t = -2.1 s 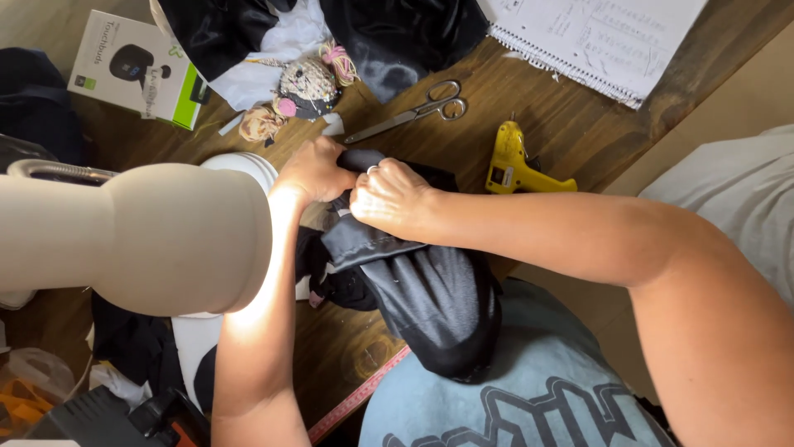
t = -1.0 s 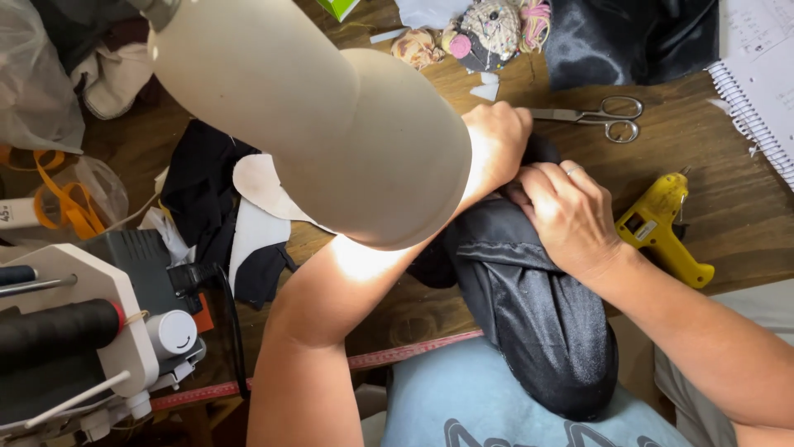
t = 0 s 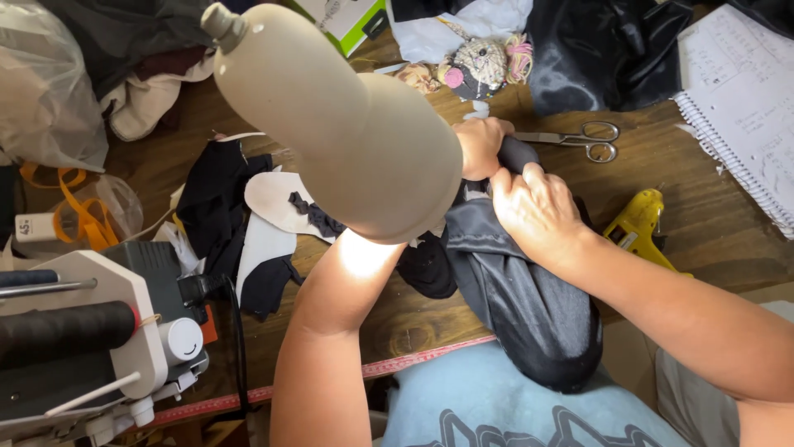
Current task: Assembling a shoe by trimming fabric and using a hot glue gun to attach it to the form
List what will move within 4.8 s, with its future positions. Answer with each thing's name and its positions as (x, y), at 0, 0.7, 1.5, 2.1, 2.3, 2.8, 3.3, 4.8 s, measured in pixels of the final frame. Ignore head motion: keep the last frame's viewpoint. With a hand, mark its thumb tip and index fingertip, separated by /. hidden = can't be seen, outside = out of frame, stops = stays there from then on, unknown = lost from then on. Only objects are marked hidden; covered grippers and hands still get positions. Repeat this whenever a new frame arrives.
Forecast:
shoe covered in black satin fabric: (515, 267) (514, 263) (514, 260) (525, 259) (528, 258) (528, 250) (461, 298) (411, 221)
left hand: (501, 171)/(505, 144) (507, 144)/(520, 124) (486, 136)/(489, 129) (492, 158)/(495, 161) (490, 171)/(491, 174) (557, 332)/(514, 226) (422, 324)/(417, 271) (476, 244)/(472, 248)
right hand: (508, 192)/(508, 194) (507, 188)/(509, 186) (522, 171)/(521, 173) (523, 165)/(529, 167) (521, 181)/(535, 165) (530, 159)/(529, 159) (533, 218)/(530, 220) (491, 274)/(504, 275)

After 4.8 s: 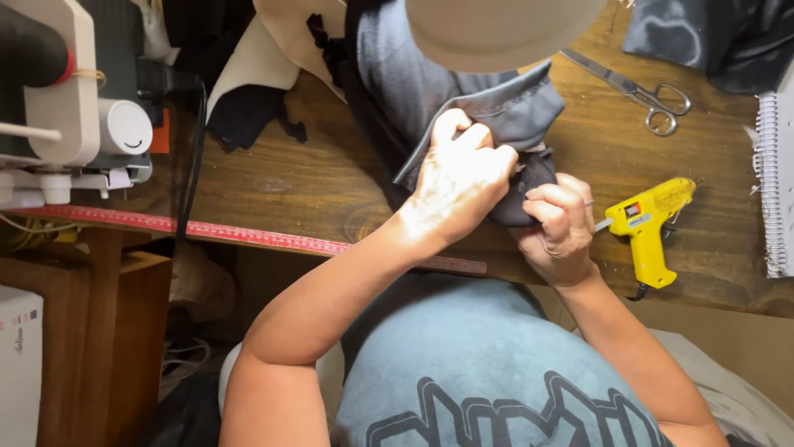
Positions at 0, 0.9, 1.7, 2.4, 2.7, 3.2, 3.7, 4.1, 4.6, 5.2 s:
shoe covered in black satin fabric: (453, 106) (402, 106) (416, 104) (435, 118) (435, 112) (437, 114) (436, 113) (437, 115) stops
yellow hot glue gun: (648, 221) (648, 221) (678, 260) (573, 208) (593, 212) (584, 196) (580, 176) (601, 208) (576, 195) (589, 196)
left hand: (511, 162)/(504, 165) (486, 161)/(475, 179) (482, 147)/(476, 162) (470, 166)/(495, 146) (466, 165)/(494, 143) (474, 157)/(492, 145) (474, 154)/(488, 146) (485, 153)/(488, 147) (487, 163)/(495, 151) (488, 166)/(495, 151)
right hand: (511, 199)/(527, 205) (557, 203)/(570, 139) (625, 277)/(630, 240) (549, 236)/(577, 241) (593, 239)/(608, 244) (550, 213)/(563, 173) (547, 204)/(563, 150) (555, 234)/(579, 193) (534, 233)/(554, 230) (557, 236)/(576, 246)

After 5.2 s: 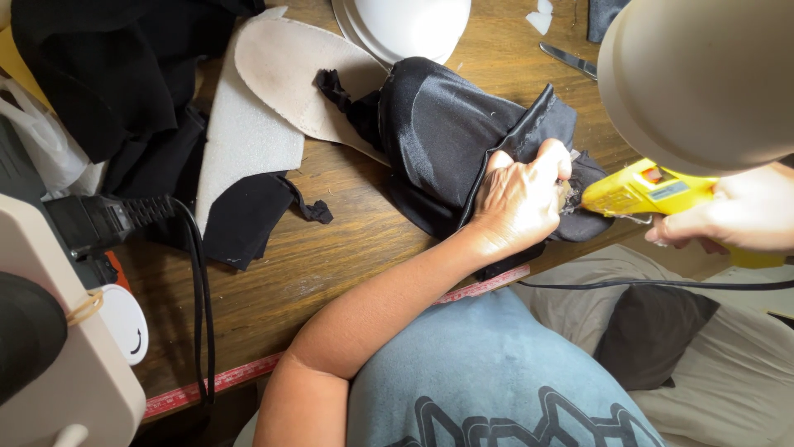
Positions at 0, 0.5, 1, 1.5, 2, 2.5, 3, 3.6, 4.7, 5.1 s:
shoe covered in black satin fabric: (481, 147) (483, 147) (483, 145) (484, 148) (485, 148) (486, 147) (494, 160) stops
yellow hot glue gun: (654, 192) (676, 188) (653, 194) (640, 180) (643, 183) (721, 198) (726, 261) (652, 190) (745, 208) (745, 208)
left hand: (555, 187)/(562, 172) (558, 189)/(564, 175) (559, 185)/(563, 169) (558, 194)/(567, 170) (555, 200)/(565, 169) (560, 190)/(571, 165) (566, 193)/(576, 166) (566, 187)/(579, 158) (607, 240)/(596, 144) (605, 239)/(606, 140)
right hand: (650, 238)/(669, 241) (656, 228)/(658, 200) (632, 232)/(622, 184) (640, 212)/(639, 155) (629, 211)/(640, 157) (670, 233)/(667, 200) (648, 249)/(664, 231) (618, 208)/(648, 149) (603, 230)/(596, 161) (582, 236)/(574, 182)

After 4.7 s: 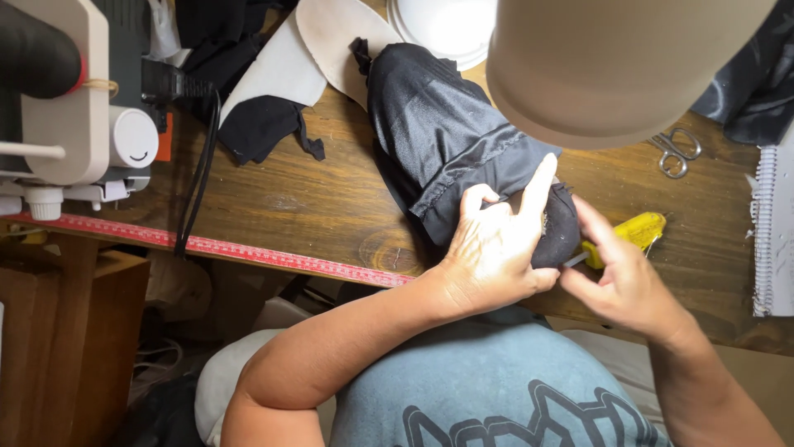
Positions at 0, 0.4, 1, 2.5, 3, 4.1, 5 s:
left hand: (550, 274)/(548, 159) (544, 269)/(549, 153) (546, 277)/(544, 163) (524, 280)/(515, 239) (537, 279)/(529, 238) (509, 266)/(507, 240) (515, 226)/(513, 237)
right hand: (560, 271)/(573, 197) (539, 271)/(551, 215) (542, 274)/(571, 195) (560, 266)/(524, 208) (569, 257)/(536, 210) (520, 266)/(527, 237) (584, 261)/(599, 233)

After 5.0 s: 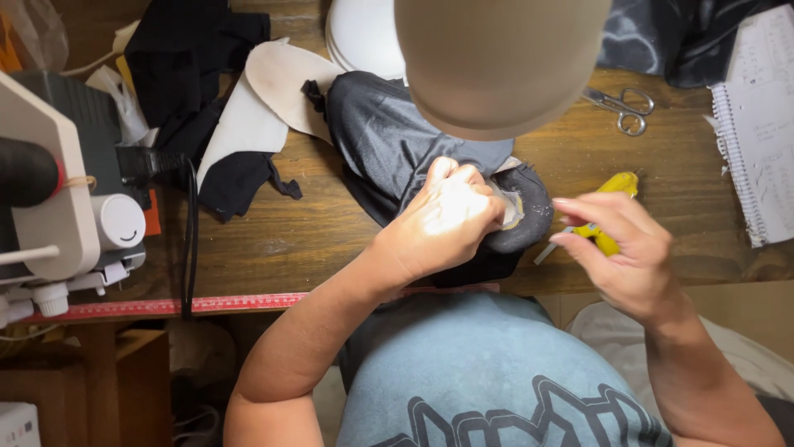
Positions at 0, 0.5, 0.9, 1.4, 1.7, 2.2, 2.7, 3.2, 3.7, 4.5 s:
shoe covered in black satin fabric: (428, 168) (433, 170) (434, 170) (443, 166) (435, 176) (451, 175) (453, 177) (439, 177) (439, 175) (452, 190)
yellow hot glue gun: (608, 205) (608, 205) (608, 205) (608, 205) (608, 205) (608, 205) (608, 205) (608, 205) (665, 241) (550, 232)
left hand: (487, 216)/(488, 226) (495, 256)/(477, 223) (552, 262)/(511, 221) (527, 250)/(510, 202) (443, 233)/(413, 250) (457, 252)/(448, 197) (463, 258)/(452, 215) (420, 244)/(409, 199) (409, 231)/(425, 202) (433, 245)/(428, 203)
right hand: (559, 233)/(564, 203) (553, 230)/(557, 213) (546, 231)/(551, 197) (541, 227)/(561, 179) (500, 209)/(517, 167) (509, 217)/(500, 195) (496, 230)/(500, 212) (584, 254)/(661, 197) (642, 268)/(625, 252) (547, 266)/(570, 279)

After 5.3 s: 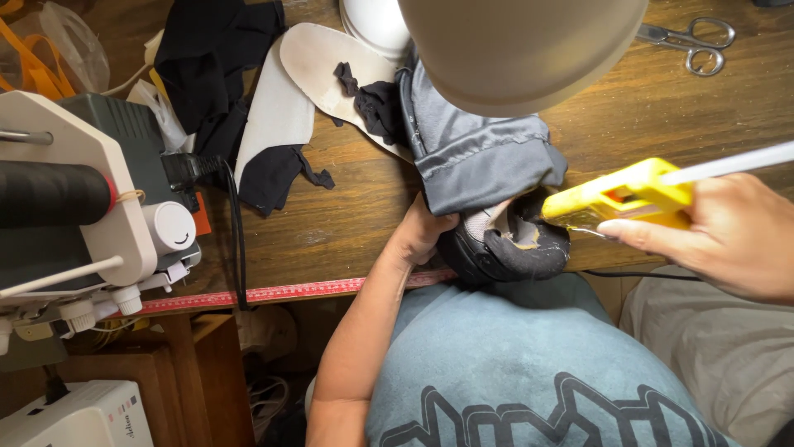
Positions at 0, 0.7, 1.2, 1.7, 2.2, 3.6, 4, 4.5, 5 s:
shoe covered in black satin fabric: (484, 161) (479, 165) (477, 168) (464, 164) (474, 166) (360, 160) (390, 226) (405, 229) (407, 223)
yellow hot glue gun: (620, 199) (597, 205) (621, 173) (641, 147) stops
left hand: (459, 217)/(457, 179) (459, 218)/(460, 175) (452, 221)/(456, 179) (444, 225)/(442, 192) (456, 233)/(439, 186) (410, 230)/(410, 220) (340, 311)/(335, 304) (329, 302)/(324, 300) (284, 300)/(280, 304)
right hand: (613, 235)/(603, 201) (593, 238)/(621, 197) unknown

